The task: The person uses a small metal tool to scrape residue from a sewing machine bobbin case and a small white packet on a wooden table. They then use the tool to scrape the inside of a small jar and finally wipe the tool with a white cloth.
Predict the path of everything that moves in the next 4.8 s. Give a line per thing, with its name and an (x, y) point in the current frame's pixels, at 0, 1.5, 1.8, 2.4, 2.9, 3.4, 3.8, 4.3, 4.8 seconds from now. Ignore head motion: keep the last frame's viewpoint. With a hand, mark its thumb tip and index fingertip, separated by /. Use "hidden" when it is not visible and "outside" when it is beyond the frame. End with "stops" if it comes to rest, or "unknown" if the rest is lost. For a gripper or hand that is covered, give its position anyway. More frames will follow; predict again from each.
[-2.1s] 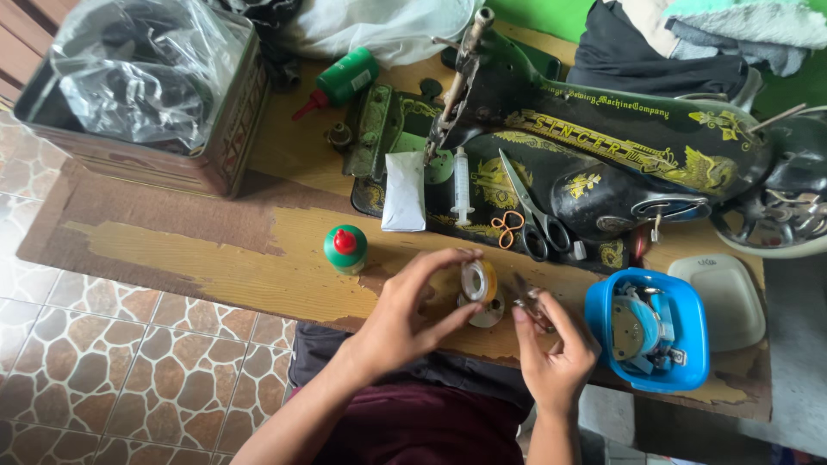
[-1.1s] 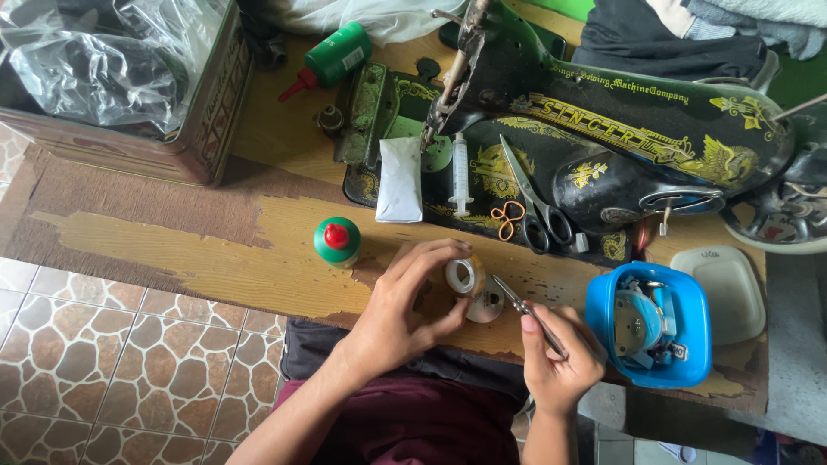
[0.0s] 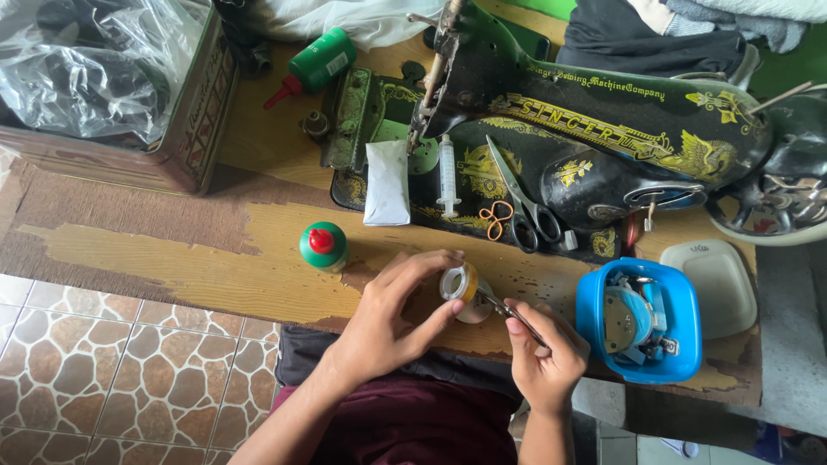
small yellow tape roll with white core: (459, 283) (464, 290) (453, 285) (466, 291) (469, 302) (466, 319) stops
left hand: (458, 307)/(450, 259) (464, 314)/(464, 259) (443, 291)/(457, 255) (459, 305)/(470, 266) (473, 339)/(462, 277) (473, 355)/(463, 294) (472, 350)/(460, 290) (473, 354)/(462, 289) (471, 353)/(459, 283)
right hand: (511, 314)/(518, 301) (496, 314)/(518, 291) (498, 314)/(518, 290) (499, 315)/(515, 288) (496, 307)/(514, 284) (492, 312)/(502, 284) (493, 313)/(501, 284) (495, 315)/(503, 286) (501, 316)/(504, 289)

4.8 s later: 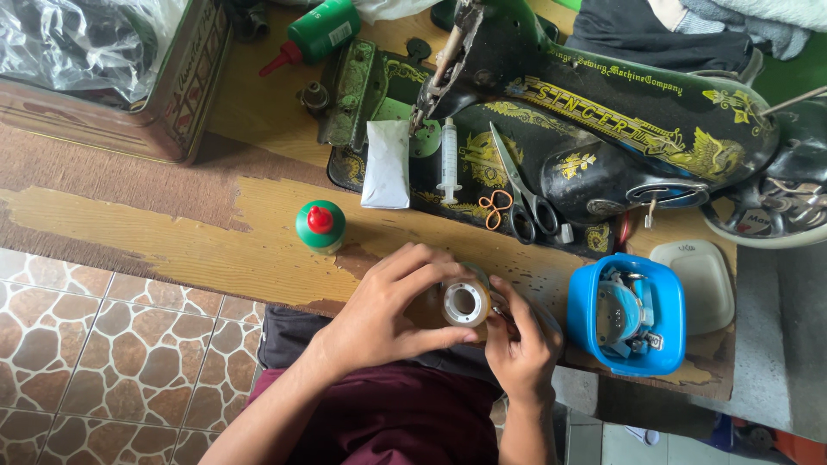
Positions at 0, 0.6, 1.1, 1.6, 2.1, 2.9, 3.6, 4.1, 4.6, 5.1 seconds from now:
small yellow tape roll with white core: (465, 302) (471, 294) (464, 306) (462, 290) (466, 292) (466, 295) (460, 281) (456, 276) (460, 283) (464, 288)
small metal thread snips: (501, 311) (507, 310) (506, 308) (513, 312) (507, 310) (500, 307) (508, 304) (491, 302) (488, 302) (480, 303)
left hand: (469, 342)/(460, 270) (467, 326)/(460, 266) (462, 321)/(455, 292) (453, 296)/(448, 262) (452, 294)/(450, 258) (457, 296)/(463, 258) (456, 314)/(461, 246) (453, 306)/(457, 240) (458, 313)/(463, 250) (459, 313)/(465, 255)
right hand: (495, 305)/(500, 279) (496, 301)/(507, 277) (498, 302)/(506, 273) (495, 302)/(518, 276) (485, 306)/(503, 284) (481, 308)/(494, 284) (489, 304)/(521, 275) (479, 304)/(501, 281) (482, 307)/(500, 284) (478, 311)/(493, 287)

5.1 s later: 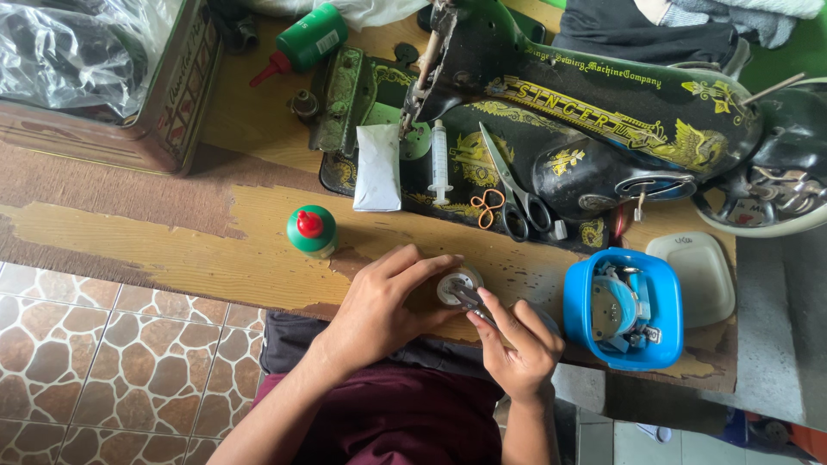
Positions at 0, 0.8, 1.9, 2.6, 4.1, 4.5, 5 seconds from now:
small yellow tape roll with white core: (456, 288) (454, 286) (447, 278) (427, 273) (439, 284) stops
small metal thread snips: (474, 302) (461, 307) (450, 304) (488, 302) (484, 253) (486, 249) (492, 240)
left hand: (452, 313)/(456, 255) (444, 311)/(458, 251) (434, 308)/(455, 247) (439, 285)/(435, 253) (429, 279)/(433, 252) stops
right hand: (473, 311)/(486, 286) (465, 311)/(471, 296) (466, 315)/(460, 298) (481, 300)/(494, 277) (484, 259)/(490, 234) (492, 259)/(495, 235) (507, 261)/(496, 241)

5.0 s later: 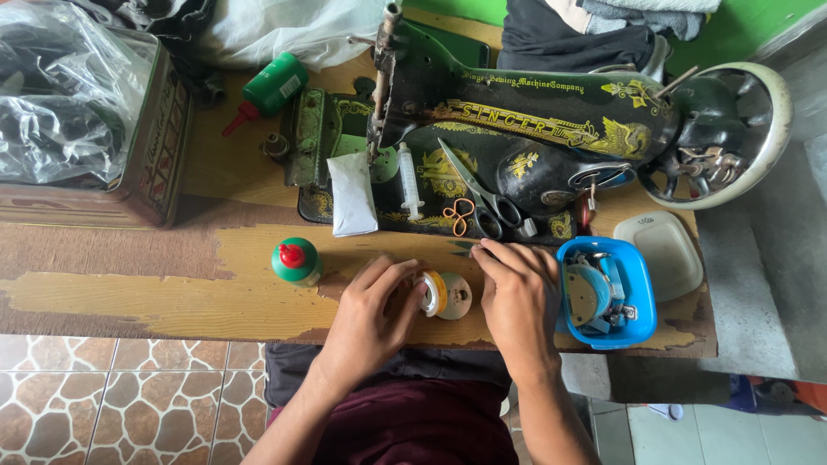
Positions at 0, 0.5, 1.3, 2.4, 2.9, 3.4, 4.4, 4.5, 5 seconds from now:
small yellow tape roll with white core: (432, 293) (438, 297) (448, 290) (432, 297) (427, 296) (424, 291) (433, 297) stops
small metal thread snips: (473, 248) (469, 244) (488, 256) stops
left hand: (422, 289)/(422, 265) (423, 294)/(419, 266) (434, 309)/(422, 264) (434, 327)/(411, 268) (430, 326)/(422, 266) (430, 320)/(419, 262) (443, 331)/(422, 241) (443, 332)/(423, 251) (437, 324)/(419, 261)
right hand: (490, 265)/(477, 248) (480, 265)/(474, 247) (444, 308)/(457, 266) (485, 303)/(475, 288) (477, 306)/(468, 293) (472, 311)/(456, 299) (463, 302)/(491, 287) (456, 308)/(454, 292) (439, 317)/(477, 290)

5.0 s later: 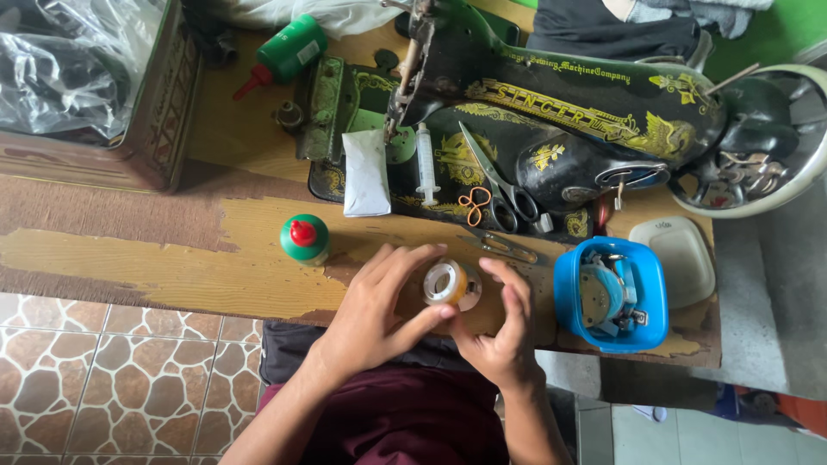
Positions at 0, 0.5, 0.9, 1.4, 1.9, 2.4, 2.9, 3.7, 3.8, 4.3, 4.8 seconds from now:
left hand: (451, 314)/(437, 246) (451, 307)/(421, 224) (453, 310)/(425, 227) (454, 312)/(433, 242) (455, 325)/(439, 271) (449, 309)/(437, 260) (451, 308)/(441, 263) (456, 324)/(440, 269) (457, 330)/(442, 266) (450, 315)/(439, 257) (451, 313)/(439, 253)
right hand: (450, 306)/(497, 283) (461, 303)/(467, 284) (474, 306)/(496, 279) (458, 319)/(466, 288) (445, 330)/(442, 299) (439, 324)/(443, 298) (441, 321)/(444, 297) (438, 323)/(436, 288) (438, 328)/(437, 287) (440, 320)/(436, 293) (441, 322)/(442, 287)

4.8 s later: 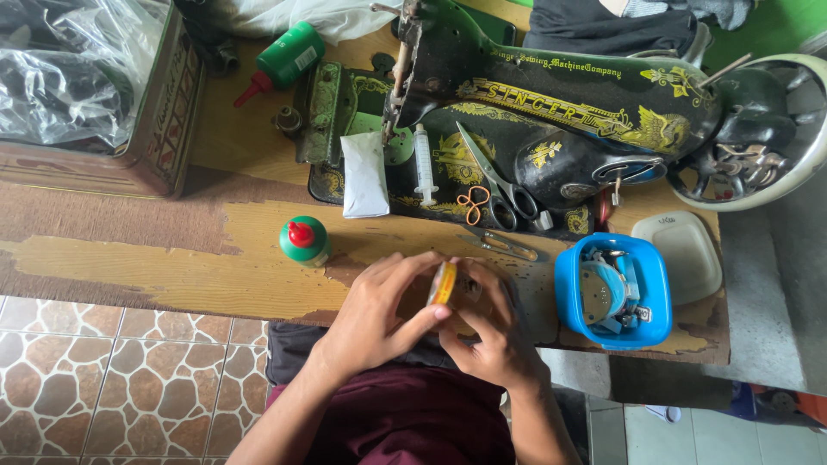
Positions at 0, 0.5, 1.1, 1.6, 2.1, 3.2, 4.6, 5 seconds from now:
left hand: (450, 312)/(436, 253) (453, 317)/(436, 252) (451, 315)/(442, 256) (449, 314)/(452, 254) (455, 324)/(456, 256) (451, 320)/(449, 256) (443, 310)/(435, 257) (434, 303)/(437, 257)
right hand: (442, 322)/(442, 287) (461, 314)/(459, 286) (459, 311)/(451, 283) (463, 307)/(454, 281) (463, 313)/(458, 293) (454, 309)/(452, 284) (448, 317)/(447, 296) (448, 315)/(446, 289)

